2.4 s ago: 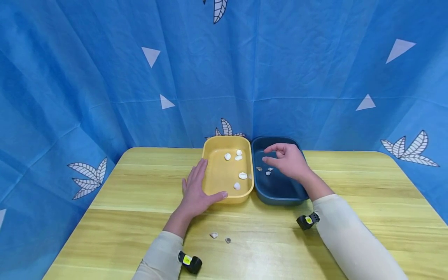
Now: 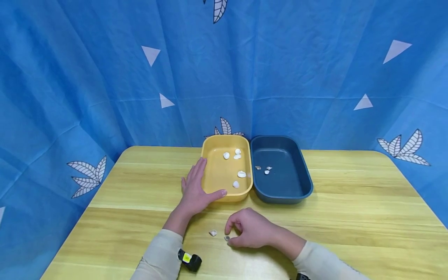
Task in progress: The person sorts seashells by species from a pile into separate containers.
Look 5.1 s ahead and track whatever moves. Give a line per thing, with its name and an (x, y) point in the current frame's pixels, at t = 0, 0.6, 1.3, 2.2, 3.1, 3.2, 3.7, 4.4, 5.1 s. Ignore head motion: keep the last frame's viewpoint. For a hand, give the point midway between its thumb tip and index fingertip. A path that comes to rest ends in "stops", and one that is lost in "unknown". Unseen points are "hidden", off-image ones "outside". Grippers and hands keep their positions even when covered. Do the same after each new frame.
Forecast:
small gray spiral seashell: (227, 238) (227, 238) (227, 236) (234, 231) (250, 175) (252, 168) (258, 145) (263, 141) (263, 146)
right hand: (229, 238) (229, 237) (228, 237) (236, 231) (253, 178) (254, 171) (260, 147) (265, 144) (265, 149)

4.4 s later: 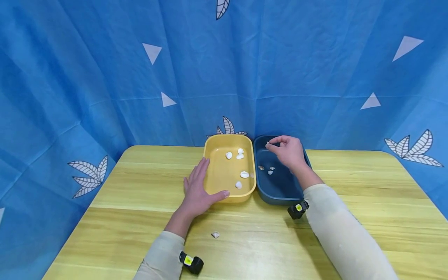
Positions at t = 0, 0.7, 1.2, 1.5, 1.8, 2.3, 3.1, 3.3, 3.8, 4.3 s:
small gray spiral seashell: (267, 143) (269, 149) (280, 161) stops
right hand: (269, 144) (268, 149) (268, 149) (268, 146) (267, 145) (261, 154) (233, 204) (230, 211) (221, 230) (218, 233)

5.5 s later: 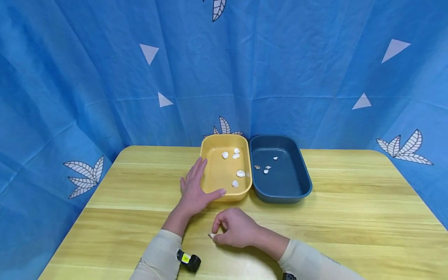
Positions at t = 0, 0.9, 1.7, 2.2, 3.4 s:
small white pointed seashell: (212, 236) (215, 235) (238, 185) (257, 153) (262, 152)
right hand: (216, 236) (217, 236) (240, 188) (258, 154) (263, 152)

